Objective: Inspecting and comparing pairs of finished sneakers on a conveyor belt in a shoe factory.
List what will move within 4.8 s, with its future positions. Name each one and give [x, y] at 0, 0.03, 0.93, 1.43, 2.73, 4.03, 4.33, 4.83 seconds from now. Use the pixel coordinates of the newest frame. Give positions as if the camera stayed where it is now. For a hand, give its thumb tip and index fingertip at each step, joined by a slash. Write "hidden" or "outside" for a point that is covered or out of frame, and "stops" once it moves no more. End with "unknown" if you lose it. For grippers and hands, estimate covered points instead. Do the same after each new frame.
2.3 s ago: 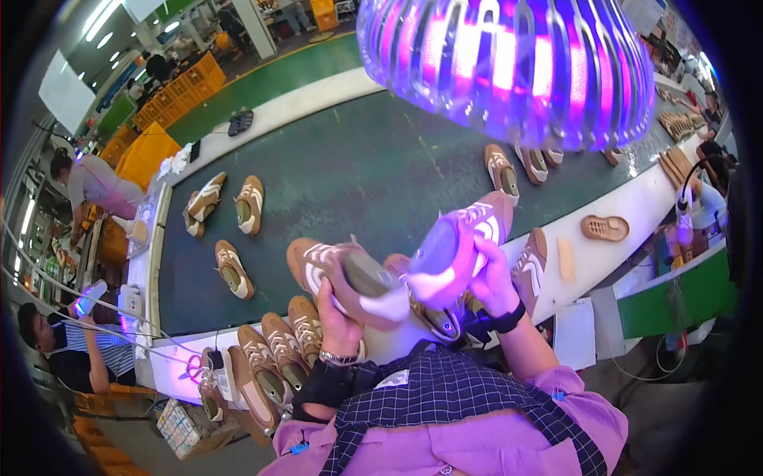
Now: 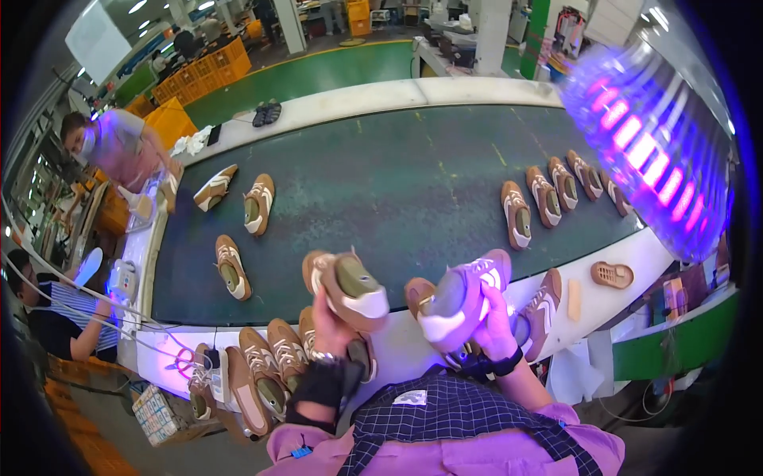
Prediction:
brown and white sneaker: [345, 289] [337, 280] [296, 251] [295, 255] [282, 263] stops
brown and white sneaker: [465, 297] [466, 299] [295, 213] stops
brown and white sneaker: [361, 355] [361, 355] [361, 355] [361, 355] [345, 332] [413, 348] [432, 351] [454, 327]
brown and white sneaker: [515, 214] [515, 214] [515, 214] [515, 214] [532, 212] [496, 348] [510, 345] [512, 319]
left hand: [317, 284]/[337, 270] [307, 275]/[330, 260] [315, 275]/[288, 269] [306, 269]/[284, 267] [350, 354]/[325, 345] [390, 415]/[380, 357] [407, 411]/[405, 353] [446, 395]/[420, 321]
right hand: [486, 284]/[471, 274] [485, 284]/[467, 276] [337, 217]/[335, 226] [538, 272]/[533, 275] [543, 233]/[528, 225] [530, 374]/[497, 336] [539, 370]/[509, 336] [529, 359]/[504, 315]

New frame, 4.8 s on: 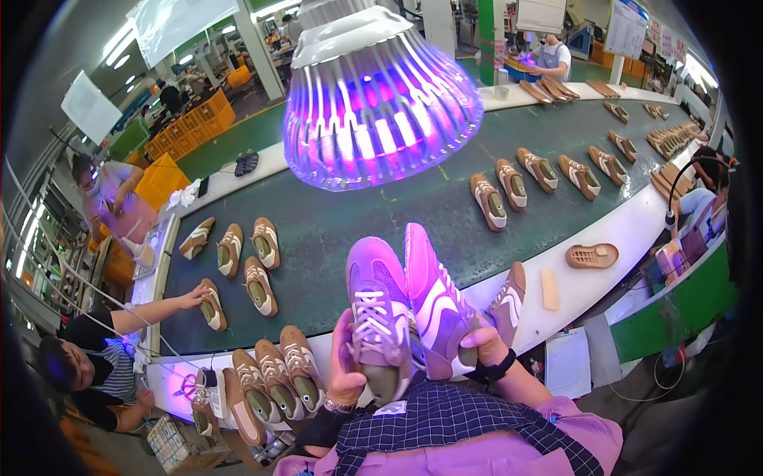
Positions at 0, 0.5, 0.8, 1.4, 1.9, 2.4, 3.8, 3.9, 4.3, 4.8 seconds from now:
brown and white sneaker: [379, 315] [354, 322] [362, 327] [362, 327] [347, 320] [345, 314] [348, 340] [352, 350] [361, 351] [350, 352]
brown and white sneaker: [439, 303] [396, 289] [405, 311] [415, 318] [443, 298] [445, 293] [432, 309] [439, 311] [440, 316] [432, 322]
left hand: [370, 376]/[349, 313] [338, 342]/[362, 315] [344, 346]/[372, 324] [345, 343]/[371, 322] [330, 322]/[341, 306] [325, 319]/[337, 309] [328, 335]/[343, 326] [338, 345]/[355, 339] [356, 370]/[367, 366] [363, 370]/[366, 364]
right hand: [470, 343]/[441, 304] [438, 340]/[423, 282] [442, 333]/[421, 296] [451, 343]/[413, 317] [461, 297]/[445, 282] [459, 288]/[449, 282] [451, 297]/[439, 289] [456, 294]/[439, 292] [454, 297]/[437, 296] [447, 303]/[429, 302]

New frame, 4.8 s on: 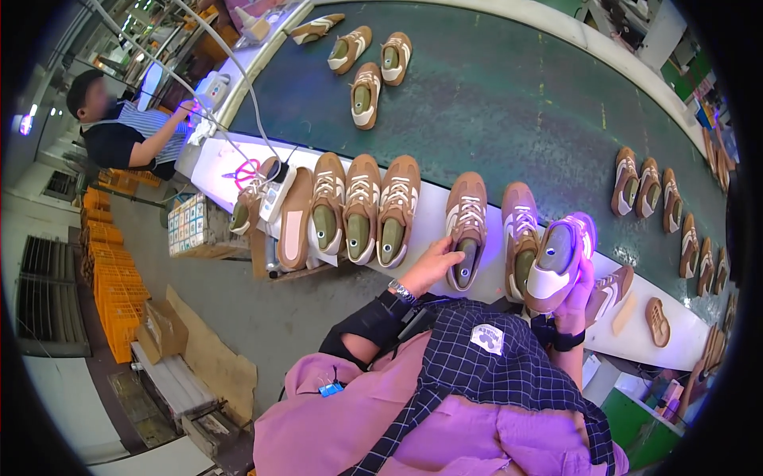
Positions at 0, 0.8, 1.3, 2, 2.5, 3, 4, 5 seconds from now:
brown and white sneaker: [466, 228] [477, 247] stops
brown and white sneaker: [560, 261] [550, 260] [558, 256] [615, 247] [615, 249] [609, 245] [590, 239] [537, 230]
brown and white sneaker: [397, 209] [426, 209] [420, 212] [517, 181] [526, 182] [522, 180] [480, 189] [464, 217]
left hand: [463, 255]/[465, 249] [432, 228]/[410, 208] [416, 207]/[422, 203] [496, 167]/[503, 165] [505, 168]/[511, 165] [502, 169]/[506, 165] [459, 174]/[470, 166] [533, 258]/[538, 189]
right hand: [584, 256]/[566, 238] [574, 257]/[560, 239] [586, 251]/[568, 227] [630, 260]/[620, 237] [630, 260]/[619, 239] [622, 258]/[612, 237] [613, 247]/[599, 224] [574, 310]/[538, 282]

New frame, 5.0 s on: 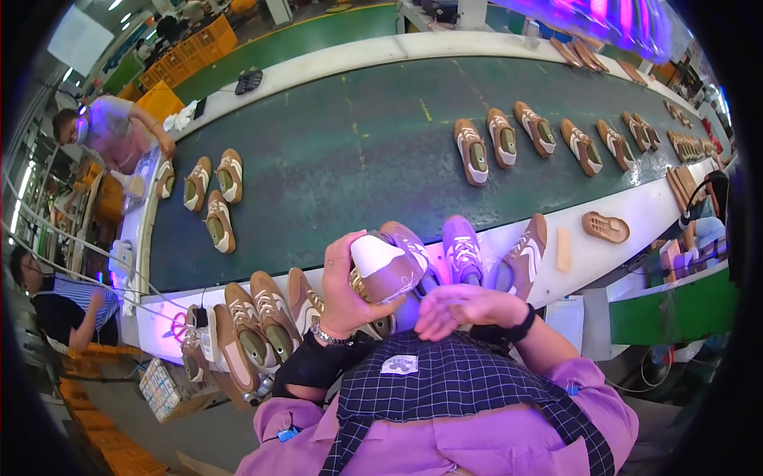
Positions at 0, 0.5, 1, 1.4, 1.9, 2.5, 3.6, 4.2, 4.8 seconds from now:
brown and white sneaker: [386, 269] [419, 261] [415, 281] [414, 278] [405, 293] [409, 292] [433, 274] [435, 274] [439, 270]
thin marking pen: hidden [448, 245] [440, 273] [441, 281] [444, 278] [471, 245] [517, 229] stops
left hand: [400, 291]/[366, 238] [413, 291]/[403, 250] [416, 309]/[416, 247] [416, 305]/[413, 247] [402, 315]/[389, 263] [409, 316]/[408, 269] [430, 300]/[442, 250] stops
right hand: [464, 307]/[423, 304] [418, 265]/[425, 225] [423, 310]/[424, 250] [426, 306]/[423, 255] [426, 301]/[417, 260] [476, 231]/[455, 225] [481, 248]/[471, 250] stops

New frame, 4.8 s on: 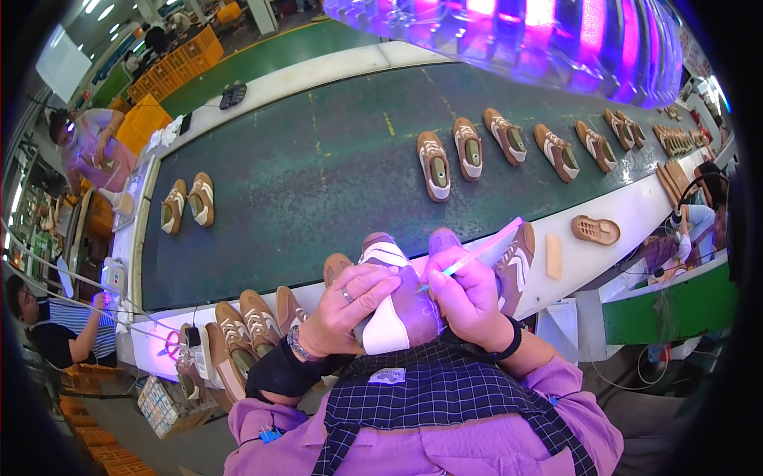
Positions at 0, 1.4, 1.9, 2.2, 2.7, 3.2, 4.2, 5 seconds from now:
brown and white sneaker: [395, 300] [416, 301] [421, 297] [425, 294] [427, 290] [430, 287] [447, 279] [458, 279]
thin marking pen: [470, 255] [502, 270] [513, 269] [517, 270] [524, 271] [525, 274] [546, 247] [546, 243]
left hand: [394, 324]/[398, 279] [410, 318]/[417, 266] [413, 320]/[424, 265] [418, 321]/[428, 263] [428, 322]/[433, 263] [433, 320]/[433, 264] [438, 314]/[462, 258] [446, 314]/[472, 262]
right hand: [433, 278]/[425, 278] [458, 283]/[452, 283] [473, 277]/[466, 279] [473, 280]/[468, 280] [480, 278]/[474, 277] [481, 279]/[476, 278] [509, 261]/[502, 260] [517, 259]/[508, 260]

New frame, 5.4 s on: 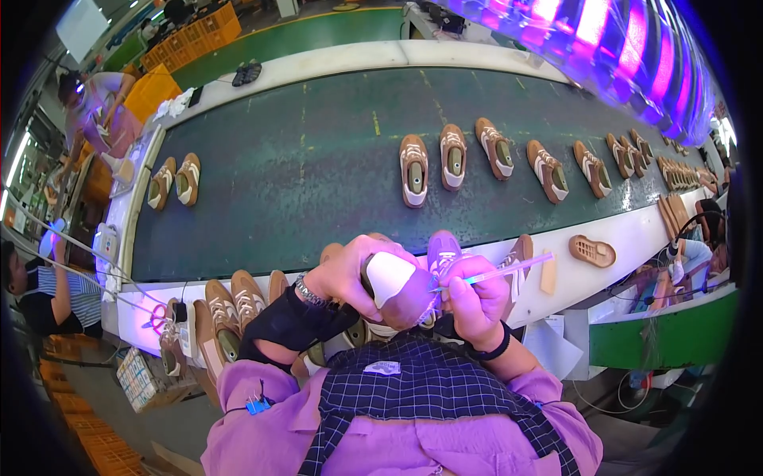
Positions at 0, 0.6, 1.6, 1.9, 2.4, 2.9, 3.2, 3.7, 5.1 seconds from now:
brown and white sneaker: [398, 289] [379, 267] [418, 246] [460, 240] [472, 246] [478, 226] [486, 233] [490, 235] [493, 236]
brown and white sneaker: [278, 286] [278, 286] [278, 286] [310, 325] [335, 320] [355, 258] [399, 254] [419, 257] hidden
thin marking pen: [494, 273] [495, 248] hidden hidden hidden hidden hidden hidden hidden
left hand: [383, 320]/[413, 274] [389, 301]/[391, 241] [279, 275]/[265, 258] [296, 325]/[292, 326] [331, 326]/[317, 310] [290, 258]/[301, 240] [316, 248]/[326, 230] [328, 249]/[341, 234] unknown
right hand: [454, 281]/[446, 280] [469, 243]/[456, 237] [455, 243]/[424, 226] [484, 248]/[453, 224] [501, 242]/[461, 235] [504, 230]/[480, 212] [504, 239]/[486, 221] [508, 242]/[490, 227] [507, 244]/[490, 229]

